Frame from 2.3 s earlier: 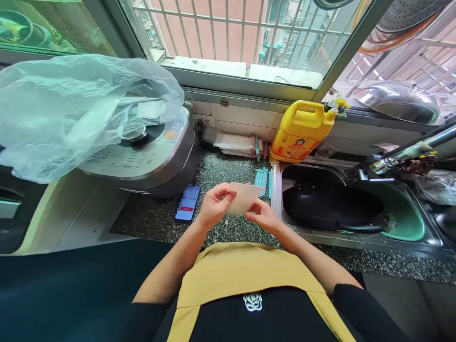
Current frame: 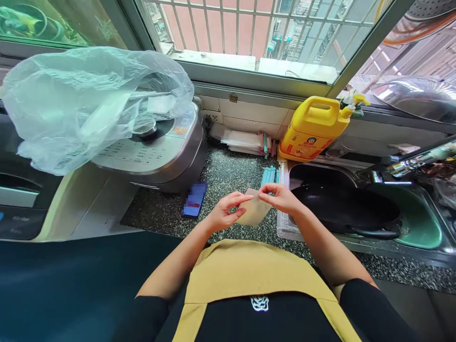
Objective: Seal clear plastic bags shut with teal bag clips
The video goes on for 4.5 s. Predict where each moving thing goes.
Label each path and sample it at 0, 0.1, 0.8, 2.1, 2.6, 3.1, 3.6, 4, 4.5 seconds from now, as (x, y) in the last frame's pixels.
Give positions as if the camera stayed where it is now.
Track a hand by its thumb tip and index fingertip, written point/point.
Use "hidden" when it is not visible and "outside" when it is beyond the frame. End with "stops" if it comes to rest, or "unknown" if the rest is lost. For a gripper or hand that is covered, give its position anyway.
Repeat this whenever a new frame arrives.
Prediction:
clear plastic bag: (253, 209) (253, 208) (254, 217) (240, 194) (238, 194) (236, 198) (228, 203) (231, 209) (259, 218)
teal bag clip: hidden hidden hidden (269, 180) (257, 198) (249, 196) (241, 202) (244, 208) (270, 213)
left hand: (246, 210)/(254, 198) (247, 208)/(257, 203) (244, 212)/(257, 217) (236, 197)/(242, 196) (235, 190)/(241, 195) (233, 188)/(233, 200) (224, 191)/(228, 203) (227, 194)/(231, 207) (251, 203)/(253, 211)
right hand: (256, 195)/(259, 199) (256, 194)/(259, 198) (249, 202)/(250, 203) (281, 184)/(275, 189) (262, 203)/(262, 206) (260, 201)/(259, 199) (252, 209)/(250, 206) (256, 215)/(254, 211) (285, 219)/(280, 216)

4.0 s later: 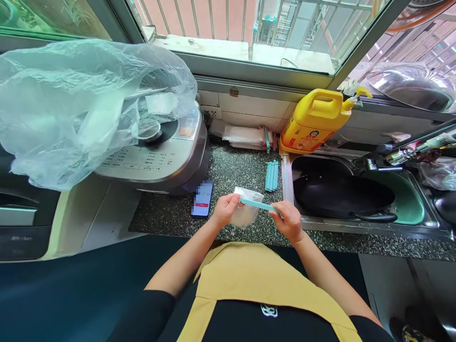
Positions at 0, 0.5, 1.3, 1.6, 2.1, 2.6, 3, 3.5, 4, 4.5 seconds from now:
clear plastic bag: (246, 207) (273, 213) (245, 206) (243, 202) (236, 197) (232, 195) (234, 195) (235, 196) (238, 196) (241, 195)
teal bag clip: (258, 205) (284, 207) (253, 201) (253, 197) (251, 191) (269, 189) (272, 187) (273, 187) (276, 189) (279, 192)
left hand: (241, 194)/(244, 205) (266, 200)/(266, 207) (237, 191)/(240, 199) (236, 188)/(238, 197) (229, 183)/(232, 191) (224, 181)/(227, 190) (225, 178)/(228, 189) (226, 177)/(229, 189) (231, 179)/(233, 190) (232, 180)/(236, 190)
right hand: (270, 211)/(268, 207) (298, 212)/(293, 210) (266, 204)/(263, 201) (265, 202)/(262, 199) (266, 197)/(263, 193) (276, 193)/(273, 189) (282, 189)/(279, 187) (282, 186)/(281, 186) (276, 189)/(276, 187) (277, 192)/(277, 191)

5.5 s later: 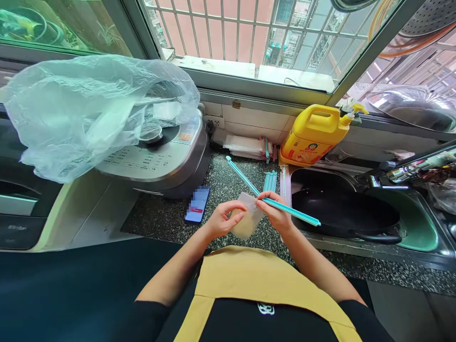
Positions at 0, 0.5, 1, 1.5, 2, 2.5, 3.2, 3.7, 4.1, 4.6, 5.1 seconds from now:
clear plastic bag: (247, 216) (247, 211) (247, 210) (242, 196) (242, 195) (241, 198) (241, 203) (220, 201) (226, 200) (237, 201) (239, 204)
teal bag clip: (262, 198) (265, 197) (264, 197) (268, 197) (266, 200) (265, 202) (266, 202) (235, 198) (241, 197) (256, 197) (249, 196)
left hand: (244, 213)/(246, 213) (244, 207)/(244, 200) (239, 209)/(248, 204) (236, 192)/(220, 170) (234, 189)/(224, 173) (236, 193)/(235, 187) (234, 191)/(235, 194) (215, 192)/(213, 195) (219, 191)/(217, 194) (227, 192)/(226, 196) (228, 195)/(228, 199)
right hand: (256, 201)/(258, 201) (258, 201)/(260, 200) (258, 198)/(260, 199) (262, 201)/(267, 204) (260, 203)/(266, 207) (256, 203)/(267, 208) (257, 203)/(268, 210) (235, 200)/(237, 201) (240, 198)/(243, 197) (260, 200)/(257, 195) (261, 202)/(258, 198)

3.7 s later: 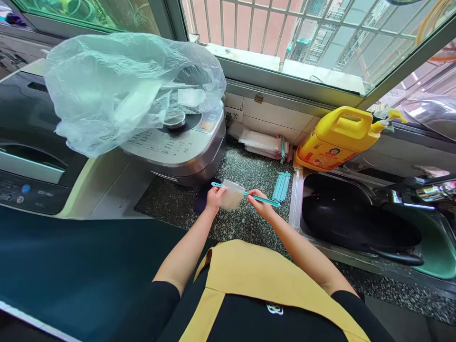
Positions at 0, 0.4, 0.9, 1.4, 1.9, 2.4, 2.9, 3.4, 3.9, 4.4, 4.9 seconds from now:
clear plastic bag: (232, 195) (237, 194) (250, 197) (253, 201) stops
teal bag clip: (247, 194) (253, 194) (270, 195) (264, 194) (254, 197) (251, 196) (248, 195) (248, 194) (250, 195) stops
left hand: (227, 185)/(225, 188) (232, 185)/(229, 188) (242, 187)/(239, 190) (243, 190)/(242, 194) (246, 192)/(244, 193) (245, 195)/(245, 194) (245, 197)/(244, 196) (243, 196)/(244, 196) stops
right hand: (247, 196)/(248, 197) (252, 194)/(254, 194) (273, 200)/(271, 193) (276, 201)/(275, 197) (276, 202)/(273, 197) (276, 203)/(274, 201) (274, 203)/(267, 197) (273, 204)/(267, 198) (273, 204)/(266, 199) (277, 205)/(270, 199) (279, 204)/(272, 198)

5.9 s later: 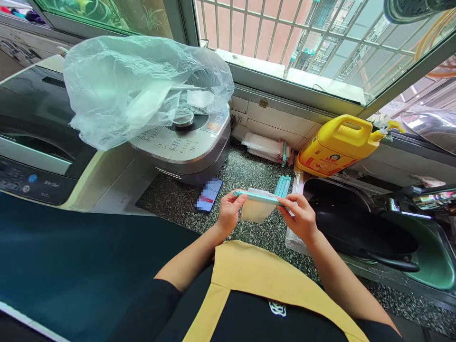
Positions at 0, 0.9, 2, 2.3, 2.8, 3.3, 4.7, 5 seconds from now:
clear plastic bag: (257, 206) (261, 209) (262, 203) (259, 203) (257, 195) (257, 195) (273, 142) (274, 141)
teal bag clip: (256, 197) (260, 197) (264, 194) (260, 192) (259, 183) (258, 186) (279, 147) (279, 147)
left hand: (245, 194)/(246, 197) (251, 196)/(252, 199) (249, 203)/(247, 199) (257, 196)/(253, 192) (250, 182)/(243, 183) (253, 186)/(244, 189) (268, 148)/(267, 151) (269, 144)/(267, 147)
right hand: (280, 205)/(275, 198) (271, 202)/(273, 205) (275, 200)/(276, 202) (270, 199)/(271, 200) (259, 201)/(261, 204) (275, 202)/(276, 191) (278, 152)/(280, 157) (278, 150)/(280, 154)

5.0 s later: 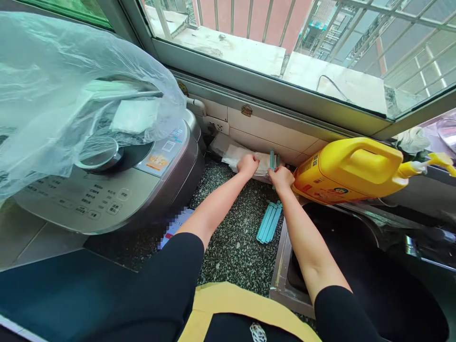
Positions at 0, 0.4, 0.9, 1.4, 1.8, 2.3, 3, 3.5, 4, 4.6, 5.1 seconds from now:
clear plastic bag: (261, 163) (262, 165) (259, 167) (249, 190) stops
teal bag clip: (272, 161) (272, 162) (270, 168) hidden hidden hidden (268, 195) stops
clear plastic bag: (135, 116) (135, 116) (135, 116) (135, 116) (136, 120) (134, 196) (248, 294) (241, 268) (241, 298) (263, 293) (247, 304)
left hand: (258, 161)/(257, 163) (257, 162)/(255, 163) (252, 166)/(252, 167) (182, 167)/(185, 171) (128, 160)/(135, 165) (185, 204)/(188, 207) (243, 279)/(238, 266) (221, 245)/(221, 247) (227, 261)/(228, 259) (243, 304)/(236, 301) (214, 300)/(218, 284)
right hand: (270, 169)/(273, 172) (269, 170)/(273, 174) (271, 172)/(276, 172) (182, 133)/(184, 133) (151, 116)/(155, 122) (156, 216)/(172, 207) (277, 325)/(276, 314) (268, 303)/(271, 297) (274, 305)/(275, 299) (313, 283)/(316, 289) (315, 290)/(318, 284)

